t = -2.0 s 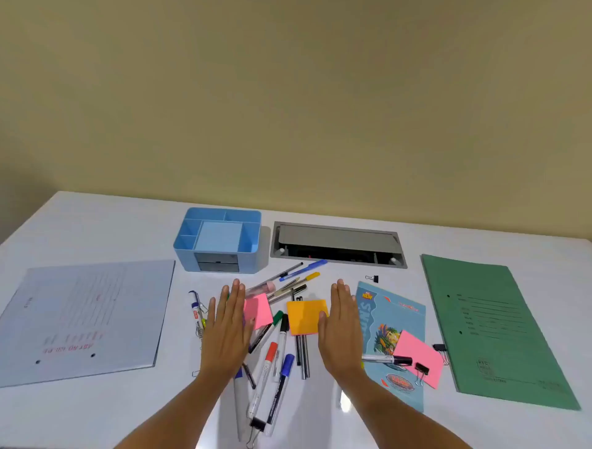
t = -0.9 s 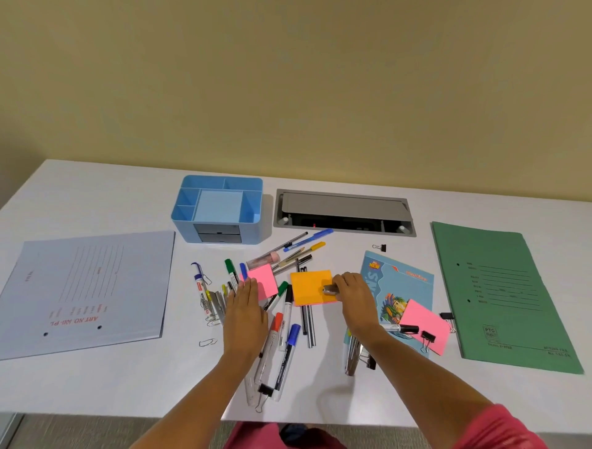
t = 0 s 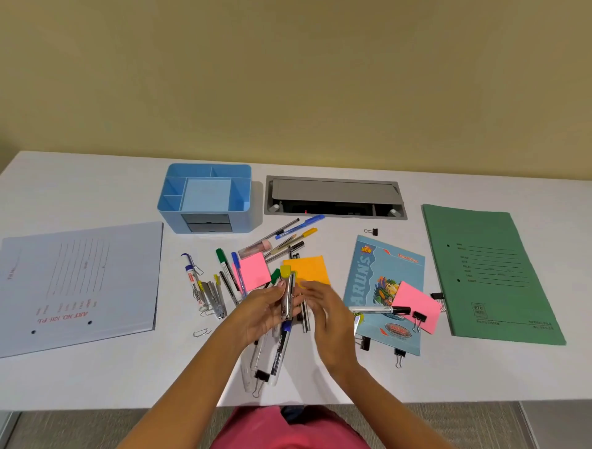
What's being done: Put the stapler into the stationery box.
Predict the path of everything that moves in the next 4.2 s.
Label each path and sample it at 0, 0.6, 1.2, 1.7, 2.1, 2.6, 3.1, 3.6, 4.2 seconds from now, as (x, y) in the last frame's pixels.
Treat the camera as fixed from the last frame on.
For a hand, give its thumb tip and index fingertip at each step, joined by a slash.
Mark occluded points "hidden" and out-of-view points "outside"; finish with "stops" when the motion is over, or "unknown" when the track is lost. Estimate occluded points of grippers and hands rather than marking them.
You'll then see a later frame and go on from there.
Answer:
yellow-tipped metal stapler: (288, 293) (289, 312) (293, 317) (287, 319) (270, 312) (247, 310) (197, 303) (177, 316) (178, 304)
yellow-tipped metal stapler: (356, 325) (348, 325) (301, 317) (295, 318) (279, 310) (254, 308) (202, 300) (182, 310) (183, 299)
yellow-tipped metal stapler: (214, 297) (214, 297) (214, 297) (214, 297) (214, 297) (214, 297) (214, 297) (203, 293) (184, 281)
left hand: (287, 286)/(298, 285) (287, 304)/(297, 302) (294, 310)/(303, 311) (287, 311)/(297, 311) (274, 305)/(282, 308) (251, 303)/(258, 304) (199, 296)/(210, 291) (177, 306)/(189, 302) (181, 297)/(192, 294)
right hand: (312, 298)/(303, 283) (342, 329)/(356, 325) (299, 312)/(306, 301) (292, 312)/(298, 304) (276, 303)/(285, 297) (258, 302)/(258, 298) (234, 295)/(238, 284) (205, 300)/(224, 286) (197, 291)/(203, 290)

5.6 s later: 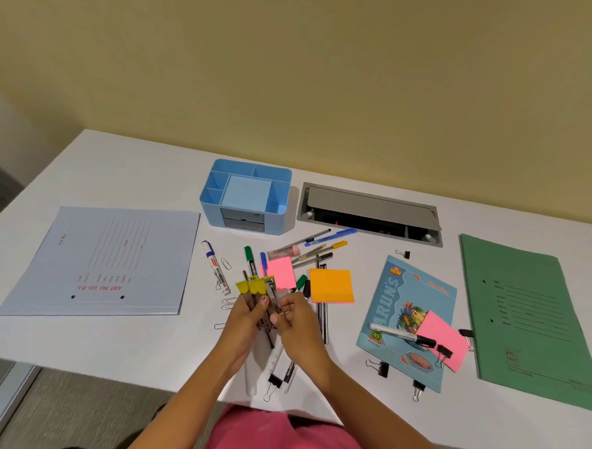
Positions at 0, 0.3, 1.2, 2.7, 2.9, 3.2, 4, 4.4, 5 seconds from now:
yellow-tipped metal stapler: (251, 302) (257, 309) (252, 260) (270, 161) (271, 169) (272, 172) (271, 175) stops
yellow-tipped metal stapler: (262, 300) (268, 307) (255, 269) (276, 164) (277, 171) (276, 174) (278, 174) stops
yellow-tipped metal stapler: (274, 296) (280, 302) (250, 274) hidden hidden hidden (283, 169) (283, 170) (285, 175)
left hand: (265, 299)/(271, 290) (274, 306)/(275, 294) (240, 266)/(253, 265) (251, 172)/(252, 157) (255, 173)/(255, 155) (253, 179)/(266, 169) (261, 178)/(268, 177) (262, 178)/(266, 181) (272, 179)/(264, 189)
right hand: (275, 311)/(276, 303) (274, 315)/(286, 303) (253, 232)/(256, 239) (264, 161)/(270, 152) (264, 168)/(270, 162) (264, 170)/(271, 166) (279, 168)/(280, 161) (283, 177)/(285, 178) (286, 182)/(286, 174)

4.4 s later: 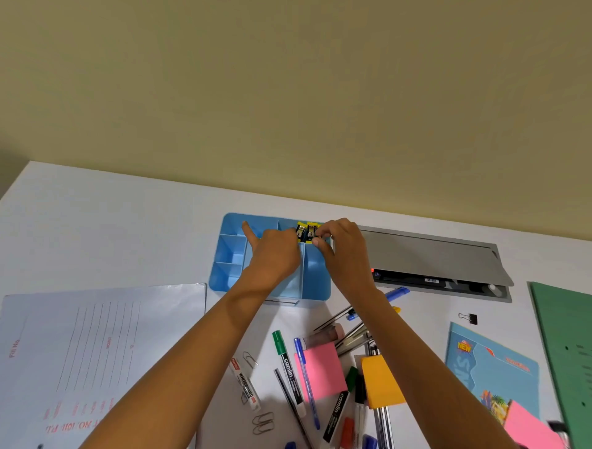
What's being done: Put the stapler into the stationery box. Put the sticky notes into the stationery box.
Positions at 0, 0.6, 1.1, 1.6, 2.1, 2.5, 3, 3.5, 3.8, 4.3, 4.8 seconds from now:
square pink sticky note pad: (321, 372) (321, 372) (321, 372) (321, 372) (321, 372) (322, 375) (332, 377) (302, 395) (299, 394) (311, 405) (327, 416)
orange sticky note pad: (386, 380) (386, 380) (386, 380) (386, 380) (386, 380) (386, 380) (386, 380) (386, 380) (396, 387) (391, 392) (417, 386)
left hand: (289, 237)/(292, 235) (302, 238)/(291, 248) (301, 237)/(295, 245) (306, 239)/(297, 234) (285, 296)/(286, 281) (294, 365)/(303, 358) (293, 377)/(294, 364) (289, 382)/(295, 380) (288, 382)/(290, 375) (298, 389)/(301, 388) (312, 400)/(312, 393)
right hand: (318, 237)/(321, 237) (324, 245)/(323, 233) (316, 241)/(316, 225) (326, 241)/(321, 228) (343, 329)/(341, 319) (333, 370)/(342, 352) (347, 368)/(353, 372) (361, 386)/(364, 378) (390, 390)/(426, 376) (389, 392)/(423, 386) (454, 401)/(446, 405)

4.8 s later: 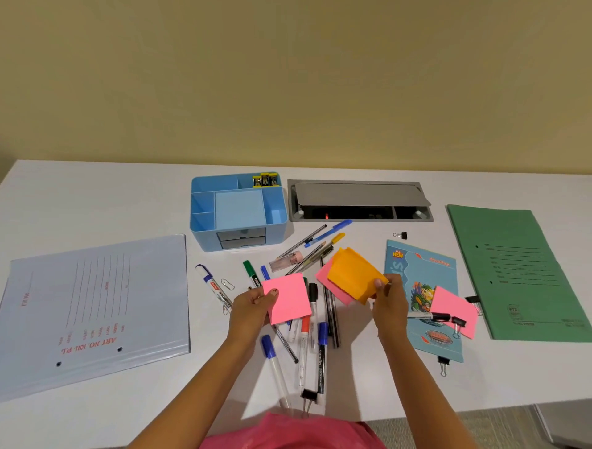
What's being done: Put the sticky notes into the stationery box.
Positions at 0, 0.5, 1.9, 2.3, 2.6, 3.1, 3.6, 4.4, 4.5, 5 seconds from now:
square pink sticky note pad: (287, 298) (326, 288) (301, 285) (293, 269) (311, 269) (331, 283) (332, 291) (379, 318) (379, 318) (368, 309)
orange sticky note pad: (356, 275) (342, 269) (313, 299) (303, 280) (318, 281) (332, 292) (331, 287) (377, 310) (378, 311) (363, 291)
rectangular pink sticky note pad: (337, 280) (312, 262) (341, 290) (377, 270) (367, 274) (342, 314) hidden hidden hidden hidden
rectangular pink sticky note pad: (454, 312) (454, 312) (454, 312) (454, 312) (454, 312) (454, 312) (454, 312) (454, 312) (454, 312) (446, 302)
left hand: (275, 290)/(276, 288) (313, 283)/(316, 271) (296, 279)/(306, 271) (283, 264)/(279, 255) (302, 267)/(297, 255) (320, 275)/(323, 262) (319, 277)/(319, 260) (374, 313)/(372, 298) (373, 314)/(373, 301) (354, 293)/(354, 290)
right hand: (379, 273)/(378, 283) (361, 283)/(358, 286) (351, 292)/(340, 288) (390, 276)/(381, 273) (365, 287)/(354, 273) (348, 274)/(322, 277) (340, 282)/(339, 268) (372, 313)/(380, 310) (373, 314)/(379, 312) (457, 305)/(457, 288)

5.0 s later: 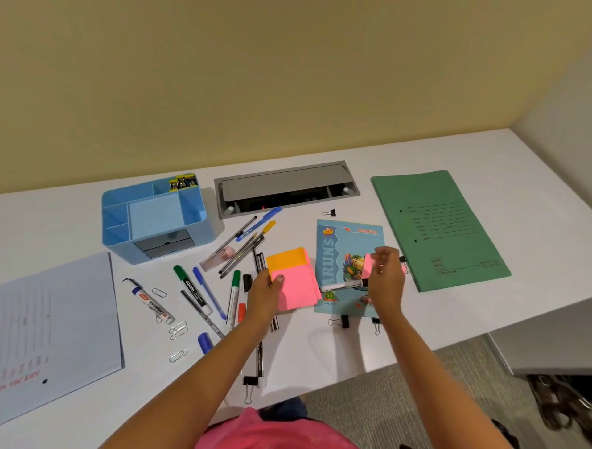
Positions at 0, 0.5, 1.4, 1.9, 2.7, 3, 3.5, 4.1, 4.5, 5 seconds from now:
square pink sticky note pad: (293, 287) (295, 280) (267, 283) (247, 286) (203, 277) (148, 261) (116, 264) (100, 261) stops
orange sticky note pad: (290, 271) (289, 265) (259, 263) (242, 266) (200, 258) (162, 249) (130, 256) (115, 253) (111, 253) (110, 252)
rectangular pink sticky note pad: (377, 268) (377, 271) (284, 265) hidden hidden hidden hidden hidden hidden hidden
left hand: (280, 275)/(282, 273) (281, 272)/(286, 263) (251, 264)/(257, 260) (233, 268)/(230, 258) (192, 268)/(184, 249) (126, 232)/(110, 217) (75, 246)/(106, 245) (65, 235)/(104, 233) (75, 230)/(88, 234) (70, 228)/(93, 229)
right hand: (377, 267)/(375, 251) (387, 273)/(382, 256) (286, 255)/(291, 251) (250, 273)/(259, 251) (196, 266)/(204, 247) (171, 246)/(175, 242) (133, 258)/(139, 253) (118, 253)/(116, 249) (117, 253)/(119, 249) (114, 248)/(125, 243)

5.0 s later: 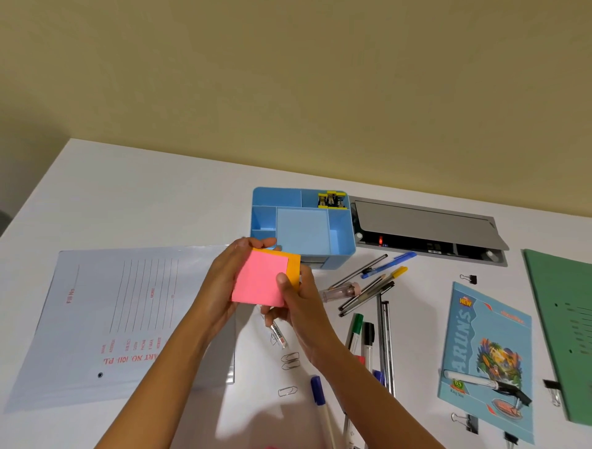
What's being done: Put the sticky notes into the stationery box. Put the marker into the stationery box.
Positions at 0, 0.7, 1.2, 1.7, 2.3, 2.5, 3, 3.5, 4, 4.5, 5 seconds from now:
orange sticky note pad: (275, 275) (279, 265) (271, 255) (274, 227) (274, 192) (271, 196) (277, 197) stops
green-capped marker: (313, 322) (313, 322) (313, 322) (313, 322) (313, 322) (313, 322) (313, 322) (307, 307) (296, 321) (238, 348) (247, 344)
white and blue correction pen: (278, 333) (278, 333) (278, 333) (278, 333) (278, 333) (278, 333) (278, 333) (278, 333) (278, 333) (270, 319) (272, 321)
left hand: (245, 237)/(265, 244) (250, 254)/(260, 253) (251, 241)/(255, 237) (249, 231)/(239, 212) (260, 316)/(270, 306) (260, 309)/(267, 301) (256, 308)/(264, 305) (285, 326)/(284, 320) (286, 324)/(291, 320) (230, 326)/(242, 333) (241, 329)/(251, 326)
right hand: (279, 271)/(280, 263) (277, 285)/(263, 266) (289, 250)/(288, 244) (289, 214)/(288, 211) (290, 179)/(281, 177) (286, 190)/(280, 185) (306, 182)/(301, 183) (310, 307)/(313, 304) (294, 318)/(299, 315) (275, 326)/(285, 327) (277, 345)/(286, 349)

